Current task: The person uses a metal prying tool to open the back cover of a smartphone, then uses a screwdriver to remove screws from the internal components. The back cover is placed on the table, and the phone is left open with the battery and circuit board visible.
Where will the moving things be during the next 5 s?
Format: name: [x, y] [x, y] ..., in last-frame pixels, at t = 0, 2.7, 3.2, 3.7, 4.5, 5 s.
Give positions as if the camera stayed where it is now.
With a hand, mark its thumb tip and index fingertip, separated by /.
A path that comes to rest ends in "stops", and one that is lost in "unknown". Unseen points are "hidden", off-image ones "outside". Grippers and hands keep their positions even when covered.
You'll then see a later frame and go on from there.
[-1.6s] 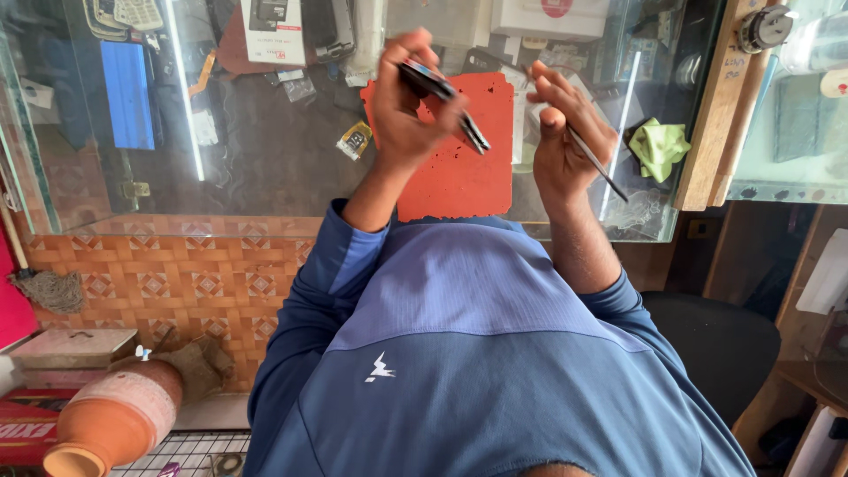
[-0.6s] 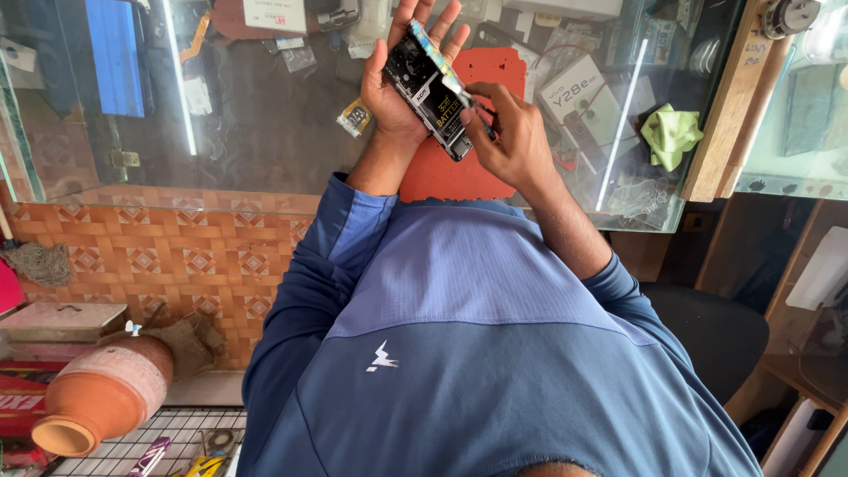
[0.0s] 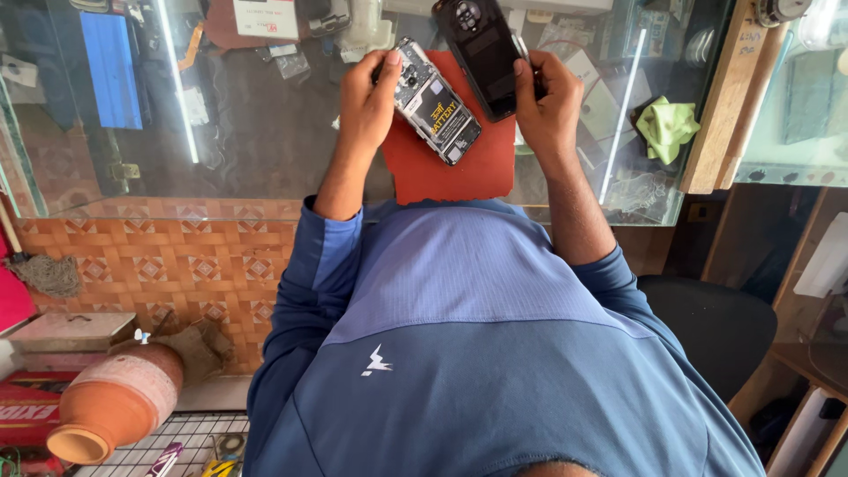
smartphone body with exposed battery: [433, 103] [453, 124] [453, 115] stops
phone back cover, colourful outside and black inside: [482, 53] [585, 85] stops
thin metal prying tool: [522, 50] hidden [629, 136] stops
orange precision screwdriver: hidden hidden hidden [715, 40] [490, 79] [458, 114]
black motherboard cover plate: [412, 72] [416, 124] [418, 116] stops
left hand: [396, 55]/[402, 59] [436, 153]/[408, 89] [443, 151]/[410, 88] [443, 144]/[412, 79] [410, 122]/[406, 85] [403, 110]/[408, 85]
right hand: [519, 63]/[522, 65] [696, 30]/[690, 26] unknown

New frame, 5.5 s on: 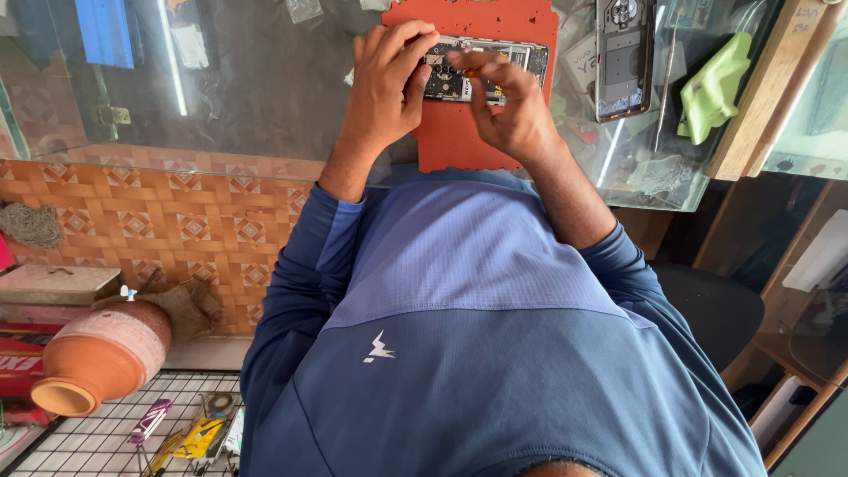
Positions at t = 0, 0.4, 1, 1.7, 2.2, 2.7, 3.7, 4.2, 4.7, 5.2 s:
orange precision screwdriver: [477, 72] [464, 70] [464, 70] [480, 60] [471, 61] [475, 46] [518, 31] [512, 17] [494, 23] [500, 15]
left hand: [425, 66]/[436, 34] [425, 63]/[433, 33] [422, 61]/[427, 35] [417, 59]/[419, 45] outside outside [461, 79]/[460, 37] [467, 91]/[447, 4] stops
right hand: [473, 77]/[485, 66] [465, 79]/[469, 70] [455, 78]/[465, 49] [475, 68]/[489, 51] [472, 71]/[478, 54] [478, 79]/[493, 54] [510, 52]/[556, 10] [499, 34]/outside [484, 41]/[500, 17] [479, 18]/outside

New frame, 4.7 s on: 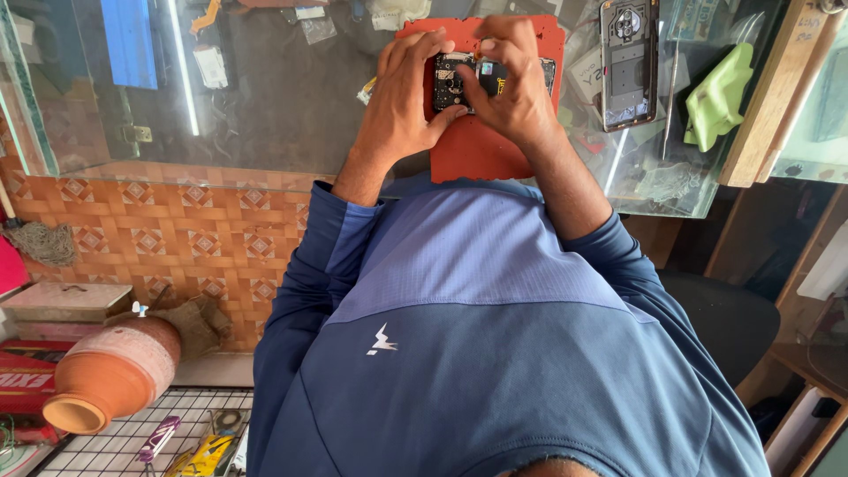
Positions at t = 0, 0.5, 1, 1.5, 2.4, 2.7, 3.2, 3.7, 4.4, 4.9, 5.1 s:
orange precision screwdriver: [485, 48] [490, 40] [482, 45] [497, 32] [478, 48] [469, 38] [468, 40] [458, 41] [451, 38] [460, 34] [451, 39]
left hand: [464, 111]/[441, 31] [465, 108]/[438, 33] [464, 110]/[437, 33] [465, 110]/[439, 30] [429, 87]/[425, 34] [427, 81]/[418, 29] [427, 82]/[420, 31] [424, 84]/[409, 25] stops
right hand: [477, 64]/[489, 43] [472, 44]/[492, 18] [487, 64]/[499, 28] [487, 52]/[508, 5] [468, 65]/[501, 27] [463, 51]/[494, 16] [464, 51]/[491, 18] [447, 51]/[461, 29] [449, 48]/[460, 11] [442, 51]/[466, 8] [459, 61]/[464, 23]

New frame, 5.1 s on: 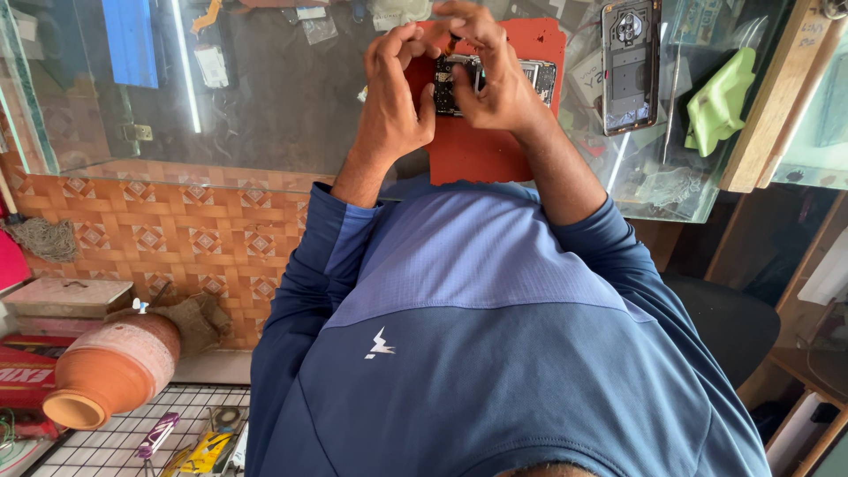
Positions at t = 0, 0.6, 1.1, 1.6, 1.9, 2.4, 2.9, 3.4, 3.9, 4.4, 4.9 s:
orange precision screwdriver: [453, 40] [470, 28] [533, 25] [521, 22] [524, 19] [520, 19] [526, 17] [507, 36] [726, 81] [662, 63] [507, 44]
small silver metal bracket: hidden hidden [464, 56] [464, 56] [461, 57] [462, 57] [455, 54] [461, 45] [632, 73] [629, 75] [625, 77]
left hand: [425, 85]/[412, 24] [429, 84]/[421, 28] [453, 60]/[445, 58] [449, 59]/[445, 52] [457, 67]/[451, 55] [459, 67]/[452, 57] [453, 57]/[446, 51] [457, 44]/[454, 38] [619, 62]/[620, 61] [478, 52]/[509, 27] [455, 123]/[436, 47]
right hand: [461, 61]/[466, 25] [467, 42]/outside [515, 41]/outside [500, 43]/outside [504, 36]/outside [498, 35]/outside [511, 42]/outside [496, 46]/[499, 38] [710, 70]/[699, 76] [638, 75]/[644, 62] [493, 56]/[533, 31]

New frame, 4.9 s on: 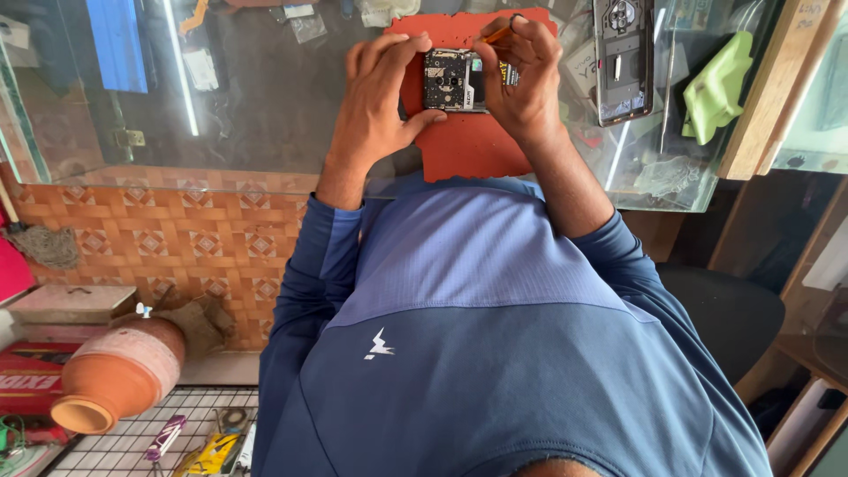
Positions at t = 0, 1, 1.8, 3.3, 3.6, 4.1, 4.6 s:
orange precision screwdriver: [496, 36] [488, 50] [439, 75] [435, 72] [436, 69] [434, 73] [536, 38]
left hand: [446, 118]/[423, 41] [450, 121]/[438, 54] stops
right hand: [483, 49]/[521, 22] [475, 66]/[512, 38] [437, 88]/[447, 72] [443, 84]/[436, 72] [426, 86]/[439, 41] [438, 81]/[441, 44] [533, 59]/[562, 5]

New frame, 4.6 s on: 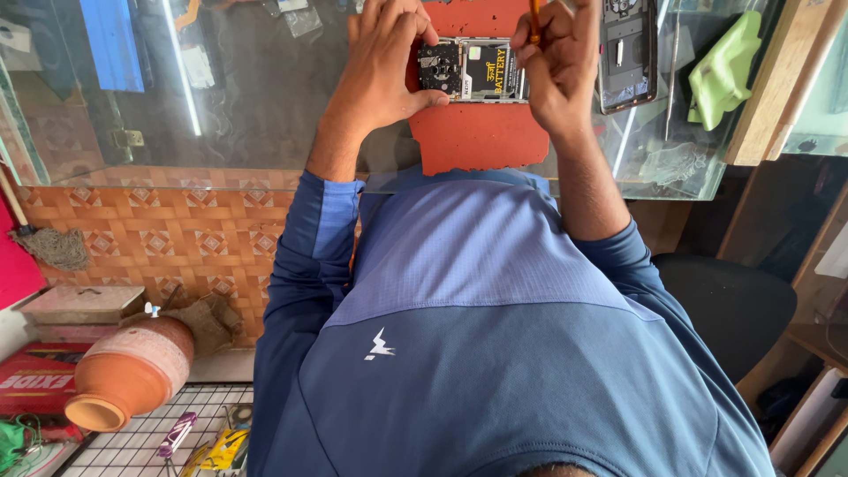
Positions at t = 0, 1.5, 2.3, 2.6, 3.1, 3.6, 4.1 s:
smartphone body with exposed battery: [477, 70] [477, 70] [480, 72] [479, 70] [478, 62] [457, 44] [449, 55]
orange precision screwdriver: [535, 23] [676, 45] [613, 29] [617, 21] [597, 18] [557, 21] [541, 43]
black motherboard cover plate: [439, 68] [670, 24] [665, 31] stops
left hand: [447, 105]/[428, 42] [455, 58]/[429, 12] [447, 118]/[432, 38] [445, 116]/[429, 38] [450, 101]/[428, 10] [415, 32]/outside [413, 29]/outside
right hand: [533, 45]/outside [665, 45]/[670, 42] [621, 47]/[614, 36] [617, 37]/[614, 26] [593, 41]/[581, 25] [559, 47]/[547, 37] [548, 65]/[553, 46]

